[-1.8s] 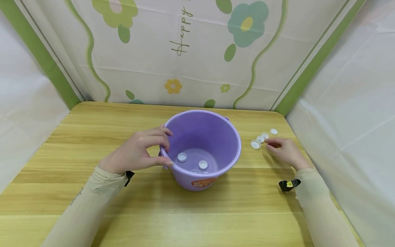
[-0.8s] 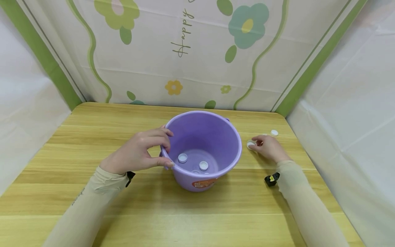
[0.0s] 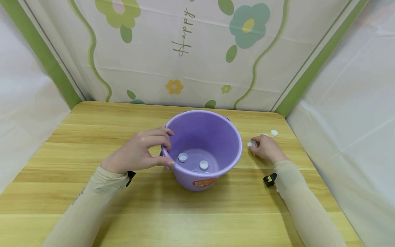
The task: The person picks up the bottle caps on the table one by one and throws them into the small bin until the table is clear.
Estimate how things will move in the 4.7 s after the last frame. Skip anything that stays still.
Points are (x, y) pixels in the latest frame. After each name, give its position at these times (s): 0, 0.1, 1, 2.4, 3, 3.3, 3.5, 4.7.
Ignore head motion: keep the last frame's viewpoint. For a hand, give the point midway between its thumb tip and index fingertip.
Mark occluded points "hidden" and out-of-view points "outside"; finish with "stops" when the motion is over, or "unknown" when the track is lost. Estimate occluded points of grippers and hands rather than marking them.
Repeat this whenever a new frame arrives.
large white bottle cap: (251, 145) (252, 145) (261, 132) (232, 121) (219, 126) (212, 128) (210, 129) (191, 163)
right hand: (252, 144) (252, 145) (260, 131) (232, 122) (217, 126) (211, 130) (208, 131) (207, 131)

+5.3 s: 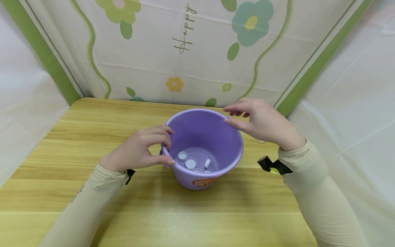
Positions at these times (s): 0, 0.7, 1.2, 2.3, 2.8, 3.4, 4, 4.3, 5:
right hand: (226, 117) (263, 117) (268, 124) (266, 132) (262, 137) (260, 139) stops

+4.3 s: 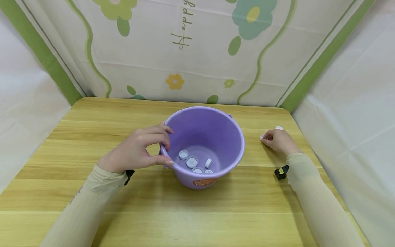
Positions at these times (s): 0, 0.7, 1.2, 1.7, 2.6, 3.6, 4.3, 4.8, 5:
white bottle cap with gray mark: (262, 137) (263, 136) (258, 129) (251, 123) (225, 123) (204, 128) (202, 128) (197, 159) (197, 159)
right hand: (264, 141) (264, 139) (258, 131) (250, 122) (224, 123) (202, 130) (200, 130) (198, 133) (201, 131)

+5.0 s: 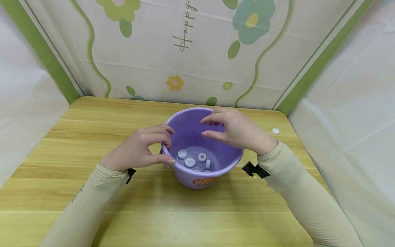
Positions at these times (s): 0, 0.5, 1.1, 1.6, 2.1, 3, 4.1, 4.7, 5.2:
right hand: (203, 130) (233, 112) (261, 118) (267, 125) (268, 130) (262, 134) (265, 135) stops

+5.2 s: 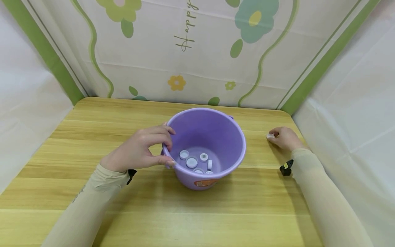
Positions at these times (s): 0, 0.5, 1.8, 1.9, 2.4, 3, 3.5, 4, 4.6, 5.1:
white bottle cap with printed interior: (270, 137) (272, 138) (254, 131) (250, 132) (235, 136) (228, 131) (226, 128) (210, 172) stops
right hand: (270, 136) (271, 137) (251, 131) (248, 132) (233, 137) (225, 134) (224, 130) (220, 134) (245, 120) (270, 116)

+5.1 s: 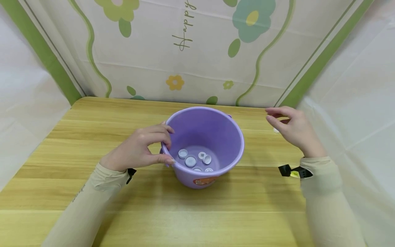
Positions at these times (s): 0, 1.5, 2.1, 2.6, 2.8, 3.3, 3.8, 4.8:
small white bottle cap: (276, 130) (278, 129) (278, 130) (277, 130) (277, 126) (267, 117) (254, 117) (228, 122)
right hand: (268, 114) (279, 129) (277, 130) (276, 130) (277, 126) (267, 117) (253, 117) (226, 124)

